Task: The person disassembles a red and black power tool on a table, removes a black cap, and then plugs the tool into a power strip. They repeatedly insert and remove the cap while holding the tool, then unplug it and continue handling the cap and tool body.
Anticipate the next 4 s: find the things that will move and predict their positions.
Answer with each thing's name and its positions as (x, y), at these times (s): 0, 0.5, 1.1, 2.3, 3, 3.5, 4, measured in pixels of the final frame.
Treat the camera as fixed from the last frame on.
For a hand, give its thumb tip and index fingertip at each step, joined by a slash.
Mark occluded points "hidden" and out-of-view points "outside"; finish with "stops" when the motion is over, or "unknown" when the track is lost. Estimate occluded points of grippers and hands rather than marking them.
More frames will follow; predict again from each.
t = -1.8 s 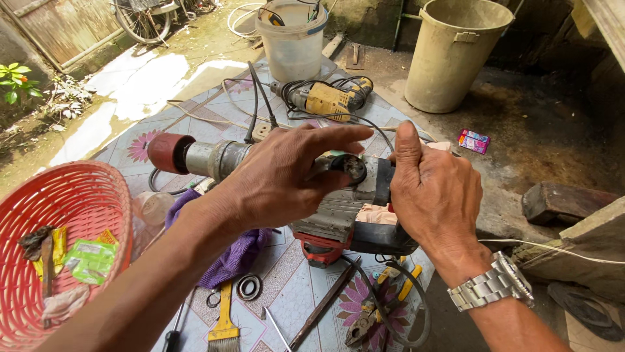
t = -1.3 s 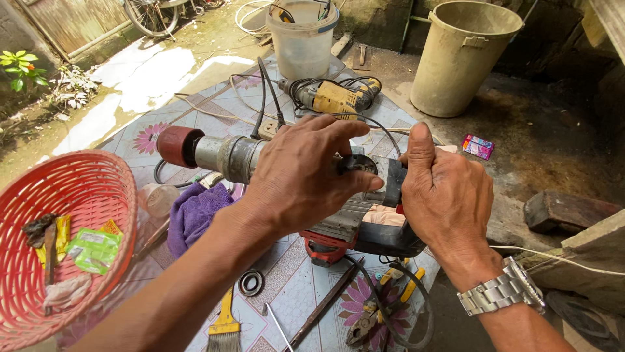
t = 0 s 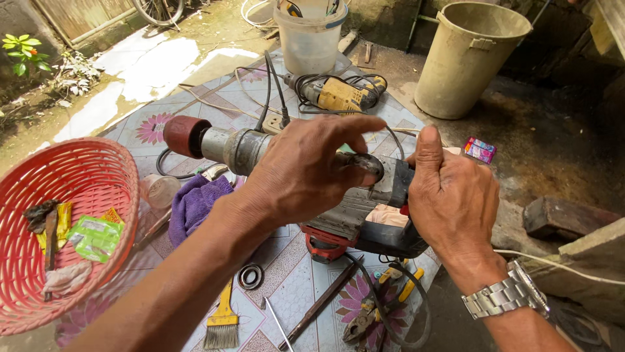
red, grey and black rotary hammer: (340, 196) (343, 196) (343, 191) (339, 193) (339, 194) (342, 192) (344, 183)
round black cap: (365, 169) (370, 169) (369, 164) (365, 166) (364, 170) (366, 168) (374, 158)
left hand: (372, 181)/(385, 125) (371, 178)/(391, 124) (379, 182)/(358, 166) (363, 187)/(357, 157) (370, 184)/(362, 160) (369, 180)/(355, 159) (323, 202)/(348, 118)

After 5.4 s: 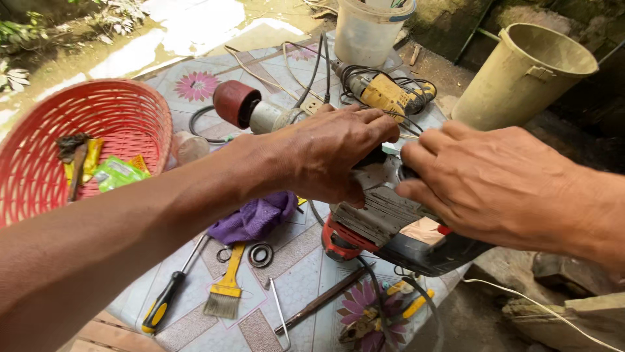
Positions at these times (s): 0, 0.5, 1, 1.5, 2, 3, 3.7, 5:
red, grey and black rotary hammer: (376, 194) (375, 194) (377, 192) (373, 192) (374, 196) (384, 206) (384, 204) (377, 194)
round black cap: (410, 174) (408, 177) (410, 176) (404, 173) (406, 183) (424, 197) (429, 194) (410, 181)
left hand: (351, 204)/(391, 139) (348, 206)/(384, 148) (349, 204)/(389, 140) (354, 208)/(395, 144) (349, 209)/(383, 151) (361, 216)/(398, 154) (357, 213)/(393, 153) (354, 205)/(387, 151)
right hand: (403, 194)/(428, 167) (404, 192)/(435, 180) (405, 196)/(431, 169) (400, 183)/(435, 183) (406, 204)/(432, 185) (416, 209)/(438, 186) (407, 210)/(453, 189) (411, 203)/(450, 187)

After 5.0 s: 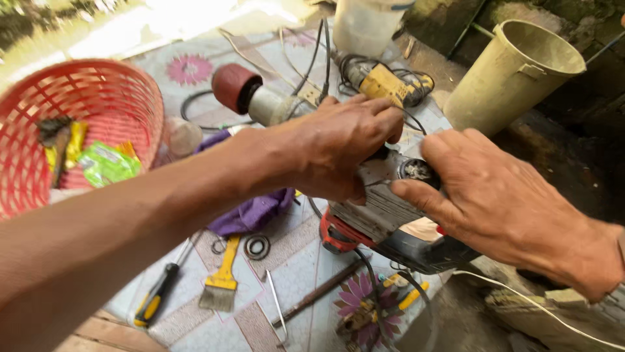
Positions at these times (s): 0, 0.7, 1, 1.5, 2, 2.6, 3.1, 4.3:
red, grey and black rotary hammer: (379, 186) (375, 186) (372, 187) (369, 191) (368, 186) (369, 190) (365, 192) (356, 197)
round black cap: (418, 172) (433, 189) stops
left hand: (355, 197)/(390, 140) (357, 197)/(392, 142) (352, 197)/(387, 141) (353, 193)/(390, 136) (354, 172)/(408, 127) (342, 158)/(393, 139) (336, 163)/(399, 140) (336, 174)/(372, 146)
right hand: (413, 194)/(453, 178) (493, 190)/(448, 192) (489, 195)/(444, 194) (486, 201)/(451, 192) (490, 203)/(454, 195) (483, 207)/(448, 198) (479, 212)/(446, 201) (455, 224)/(431, 211)

